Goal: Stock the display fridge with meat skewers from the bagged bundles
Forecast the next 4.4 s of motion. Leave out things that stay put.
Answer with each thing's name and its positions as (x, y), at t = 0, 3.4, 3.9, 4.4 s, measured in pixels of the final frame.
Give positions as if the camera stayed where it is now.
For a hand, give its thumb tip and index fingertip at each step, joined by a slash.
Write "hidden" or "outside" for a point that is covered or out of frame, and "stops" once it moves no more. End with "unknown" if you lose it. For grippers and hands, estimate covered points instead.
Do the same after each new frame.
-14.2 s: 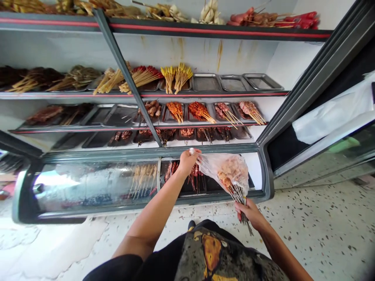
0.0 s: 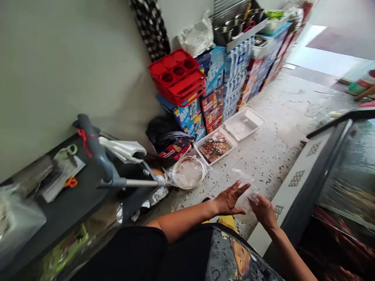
thin translucent plastic bag: (246, 191) (203, 163) stops

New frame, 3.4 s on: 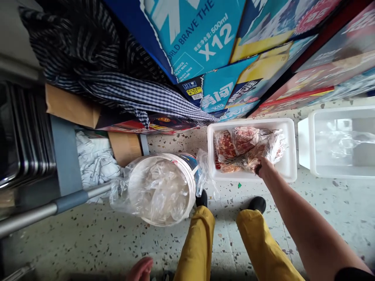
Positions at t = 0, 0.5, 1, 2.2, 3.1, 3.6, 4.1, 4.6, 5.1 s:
bundle of red marbled meat skewers: hidden (312, 170) outside hidden hidden hidden hidden hidden hidden
thin translucent plastic bag: hidden (309, 161) outside hidden hidden hidden hidden hidden hidden

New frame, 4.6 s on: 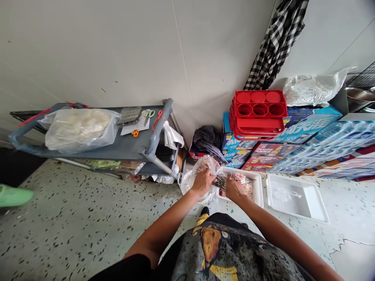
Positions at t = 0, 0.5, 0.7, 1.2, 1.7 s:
bundle of red marbled meat skewers: (213, 175) (215, 168) (214, 167) (218, 174) (218, 180)
thin translucent plastic bag: (204, 169) (208, 160) (206, 161) (194, 175) (193, 169)
left hand: (213, 178)/(216, 180) (218, 169)/(214, 161) (204, 166)/(206, 166) (179, 172)/(183, 160) (177, 164)/(180, 162)
right hand: (230, 189)/(228, 182) (231, 183)/(229, 177) (230, 183)/(228, 178) (235, 189)/(233, 184) (242, 196)/(239, 194)

